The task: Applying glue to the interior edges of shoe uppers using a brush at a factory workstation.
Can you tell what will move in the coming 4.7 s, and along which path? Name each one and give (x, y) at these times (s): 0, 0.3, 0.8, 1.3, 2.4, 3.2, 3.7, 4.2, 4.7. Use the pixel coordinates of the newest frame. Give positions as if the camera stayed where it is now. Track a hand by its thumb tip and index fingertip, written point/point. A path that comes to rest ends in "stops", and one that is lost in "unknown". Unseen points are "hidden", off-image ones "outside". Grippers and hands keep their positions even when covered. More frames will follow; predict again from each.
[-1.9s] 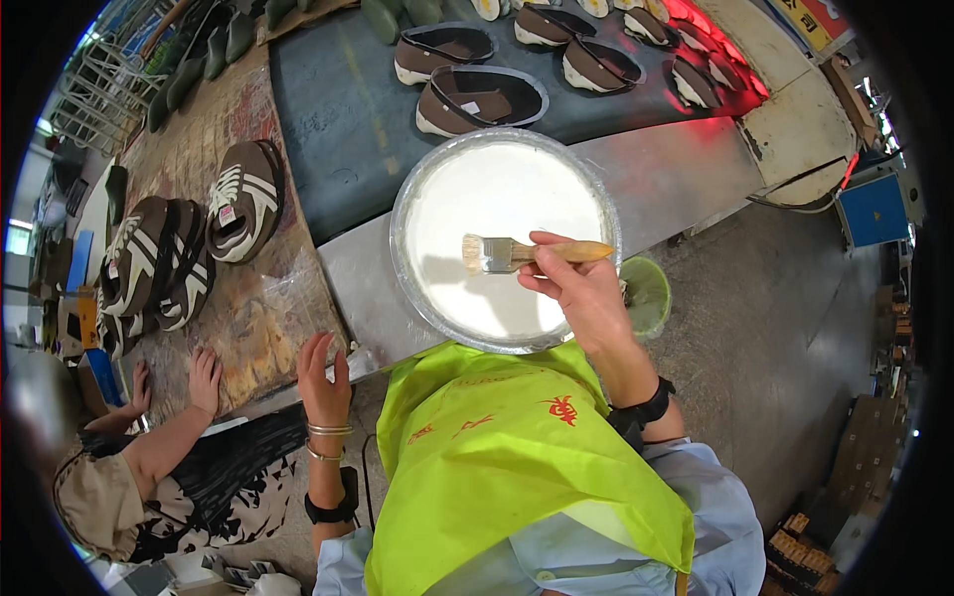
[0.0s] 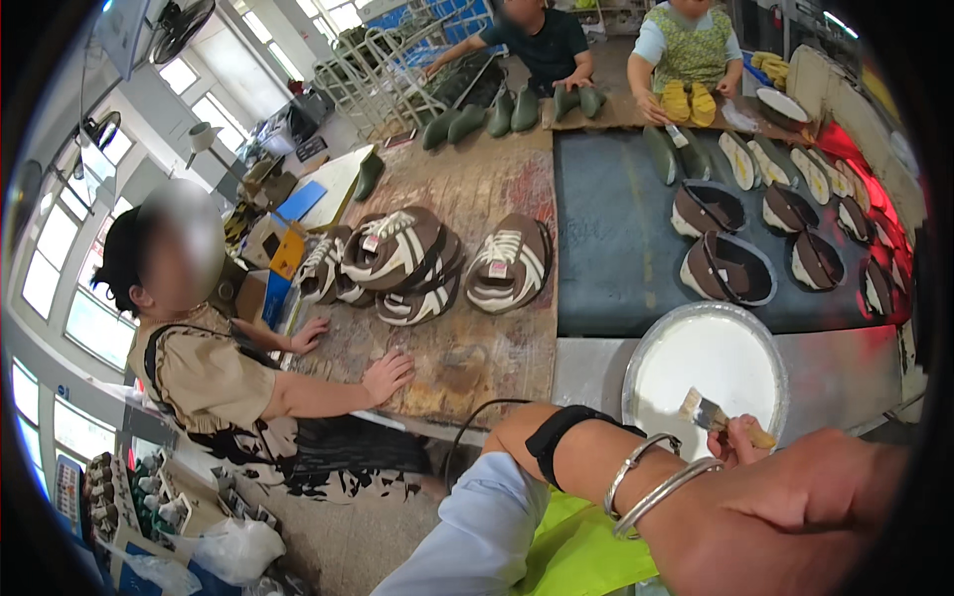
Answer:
wooden-handled glue brush: (726, 423) (726, 422) (732, 428) hidden (735, 424) (739, 424) (750, 420) (738, 414) (738, 418)
right hand: (734, 421)/(740, 422) (732, 416)/(738, 414) (737, 430)/(744, 430) (757, 428)/(753, 416) (736, 424)/(734, 414) (736, 424)/(738, 413) (756, 418)/(753, 409) (746, 413)/(743, 405) (747, 414)/(744, 407)

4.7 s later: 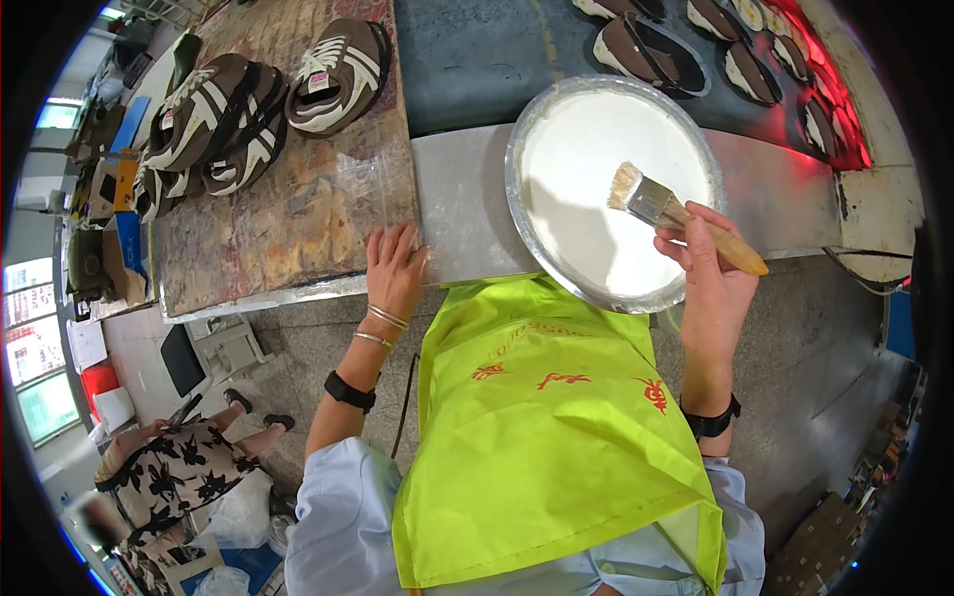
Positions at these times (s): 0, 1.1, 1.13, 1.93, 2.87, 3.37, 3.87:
wooden-handled glue brush: (683, 221) (687, 226) (688, 225) (686, 227) (705, 196) (697, 208) (637, 181)
brown shoe upper with cream stripes: (198, 113) (198, 113) (198, 113) (198, 113) (200, 115) (249, 101) (418, 208)
left hand: (421, 260)/(422, 251) (413, 274)/(406, 266) (417, 269)/(408, 265) (401, 241)/(404, 241) (311, 91)/(306, 50) (232, 153)/(219, 111) (408, 221)/(404, 177)
right hand: (697, 216)/(686, 207) (701, 223)/(689, 212) (704, 223)/(692, 211) (702, 223)/(689, 212) (717, 191)/(704, 181) (696, 205)/(685, 194) (632, 178)/(630, 181)

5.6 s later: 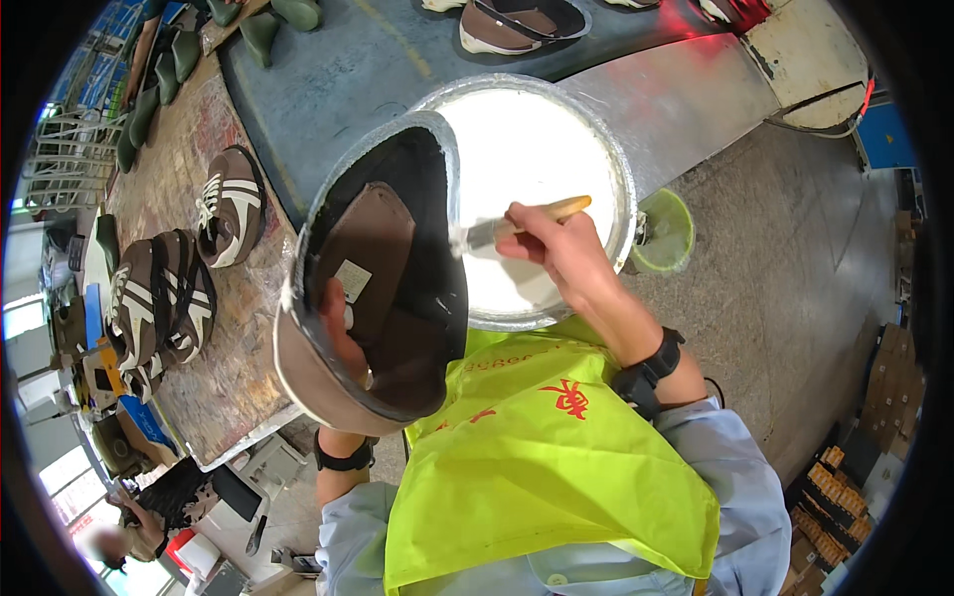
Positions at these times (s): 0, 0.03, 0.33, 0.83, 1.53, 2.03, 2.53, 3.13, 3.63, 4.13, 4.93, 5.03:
wooden-handled glue brush: (519, 225) (518, 231) (534, 207) (529, 184) (529, 275) (535, 235) (515, 259) (499, 261) (519, 222) (533, 224) (633, 140) (642, 143)
brown shoe upper with cream stripes: (373, 280) (374, 281) (338, 244) (385, 245) (381, 203) (394, 213) (362, 194) (284, 295) (271, 285) (281, 235) (344, 57) (352, 44)
left hand: (332, 287)/(327, 265) (332, 287)/(323, 264) (361, 287)/(336, 264) (390, 288)/(377, 261) (382, 249)/(374, 220) (388, 251)/(389, 231) (346, 240)/(347, 218) (344, 490)/(342, 444) (293, 238)/(302, 203) (315, 249)/(331, 227) (344, 82)/(353, 78) (337, 70)/(344, 69)
right hand: (516, 200)/(508, 208) (518, 208)/(508, 215) (525, 202)/(516, 203) (516, 193)/(516, 184) (541, 279)/(487, 254) (519, 249)/(513, 228) (507, 268)/(498, 253) (499, 257)/(483, 253) (514, 223)/(497, 212) (524, 238)/(513, 224) (630, 138)/(625, 134) (640, 134)/(634, 129)

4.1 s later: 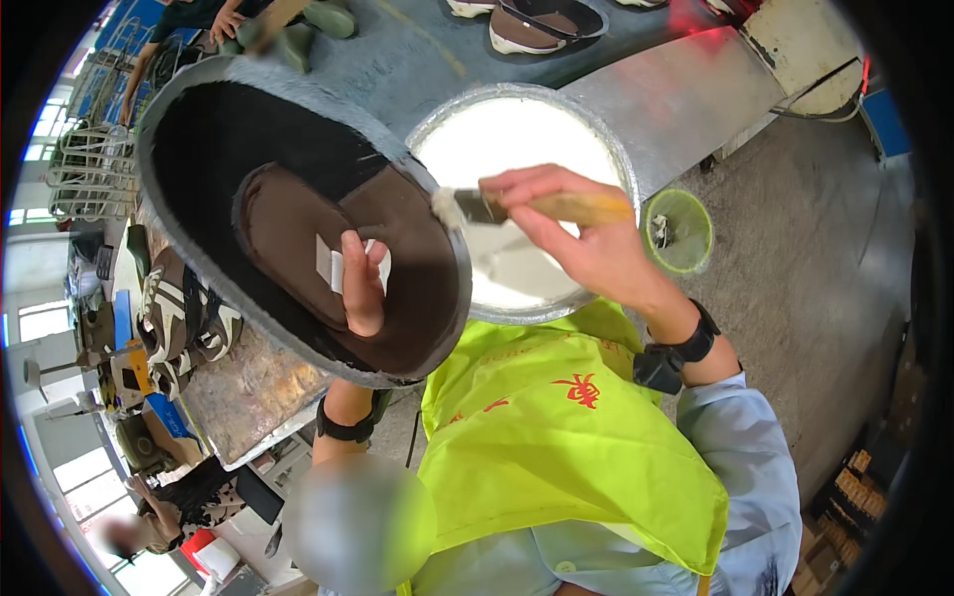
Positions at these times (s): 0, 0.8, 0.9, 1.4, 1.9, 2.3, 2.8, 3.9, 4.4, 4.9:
wooden-handled glue brush: (528, 207) (629, 130) (637, 132) (594, 121) (632, 161) (621, 184) (543, 182) (527, 173) (542, 192) (530, 230)
brown shoe upper with cream stripes: (306, 223) (369, 73) (376, 62) (378, 42) stops
brown shoe upper with cream stripes: (259, 212) (259, 212) (259, 212) (256, 218) (261, 222) (242, 273) (304, 297) (409, 292) (381, 279) (394, 247)
left hand: (337, 240)/(352, 221) (366, 94)/(374, 91) (359, 84)/(365, 82) (278, 174)/(283, 154) (257, 230)/(262, 189) (247, 303)/(217, 290) (309, 345)/(296, 335) (353, 285)/(357, 274) (346, 297)/(348, 278) (386, 281)/(354, 259)
right hand: (520, 220)/(510, 207) (625, 128)/(620, 126) (634, 124)/(629, 121) (593, 113)/(598, 110) (636, 150)/(646, 147) (623, 170)/(628, 167) (534, 182)/(530, 182) (516, 180)/(512, 177) (536, 181)/(531, 186) (537, 210)/(523, 219)

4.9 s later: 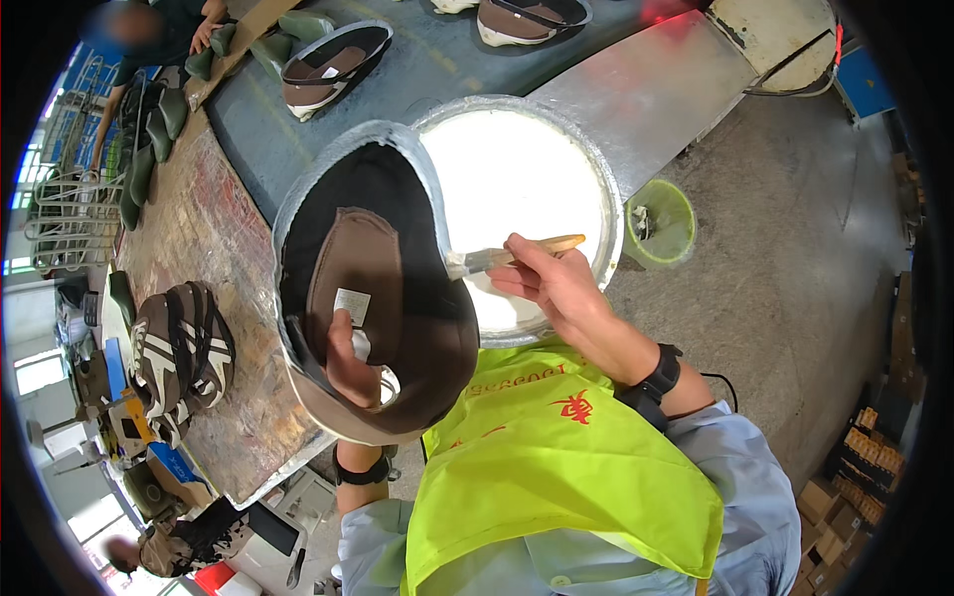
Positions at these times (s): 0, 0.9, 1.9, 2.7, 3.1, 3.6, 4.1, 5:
wooden-handled glue brush: (513, 255) (517, 239) (507, 307) (482, 298) (508, 284) (498, 295) (537, 181) (582, 134)
brown shoe upper with cream stripes: (376, 286) (390, 232) (326, 227) (258, 266) (271, 238) (283, 223) (301, 158) (419, 85)
left hand: (372, 321)/(337, 302) (373, 287)/(367, 261) (332, 262)/(326, 249) (289, 260)/(282, 229) (287, 263)/(298, 241) (309, 252)/(322, 231) (333, 194)/(341, 182) (356, 82)/(365, 90)
right hand: (518, 234)/(504, 243) (506, 233)/(500, 228) (498, 320)/(489, 311) (482, 299)/(468, 284) (513, 280)/(497, 261) (496, 297)/(487, 286) (524, 200)/(518, 185) (581, 135)/(576, 129)

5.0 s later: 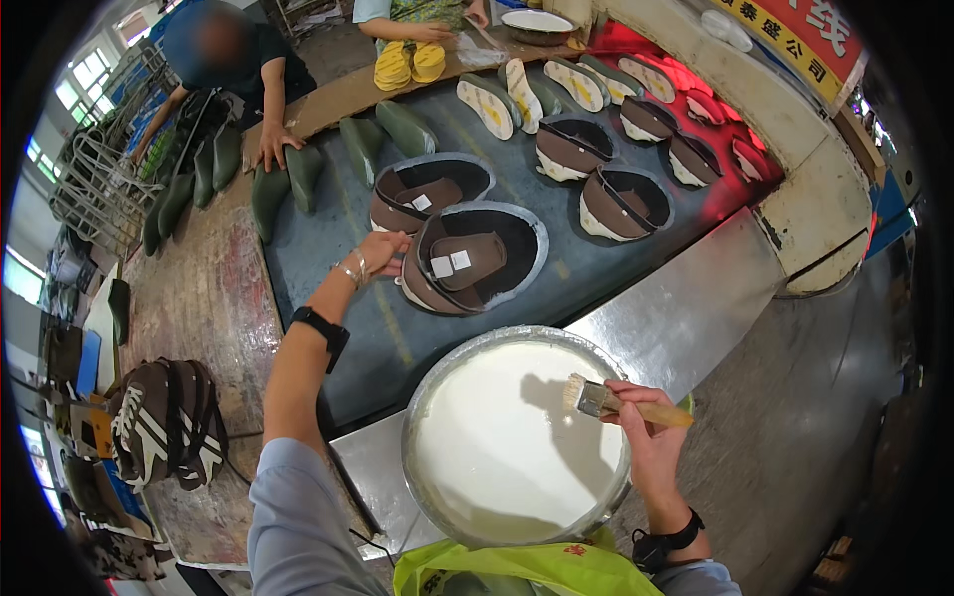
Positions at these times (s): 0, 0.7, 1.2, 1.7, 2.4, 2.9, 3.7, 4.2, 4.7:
wooden-handled glue brush: (626, 405) (619, 441) (559, 465) (549, 469) (578, 471) (561, 506) (527, 441) (524, 477) (555, 481)
brown shoe upper with cream stripes: (471, 258) (493, 240) stops
brown shoe upper with cream stripes: (142, 422) (142, 422) (150, 425) (162, 413) (185, 362) (175, 482) (348, 541) (424, 544) (392, 531)
stack of brown shoe uppers: (195, 429) (195, 429) (194, 443) (203, 435) (228, 390) (212, 404) stops
left hand: (413, 241)/(418, 247) (239, 305)/(233, 283) (142, 438)/(124, 409) (151, 419)/(156, 413) (162, 363)/(154, 321) (196, 523)/(181, 516) (339, 554)/(313, 548) (403, 554)/(400, 540) (348, 509)/(365, 503)
right hand: (624, 406)/(622, 398) (618, 442)/(616, 421) (563, 469)/(568, 455) (554, 468)/(558, 457) (580, 471)/(585, 458) (558, 508)/(553, 497) (521, 447)/(520, 438) (511, 484)/(500, 477) (549, 490)/(546, 481)

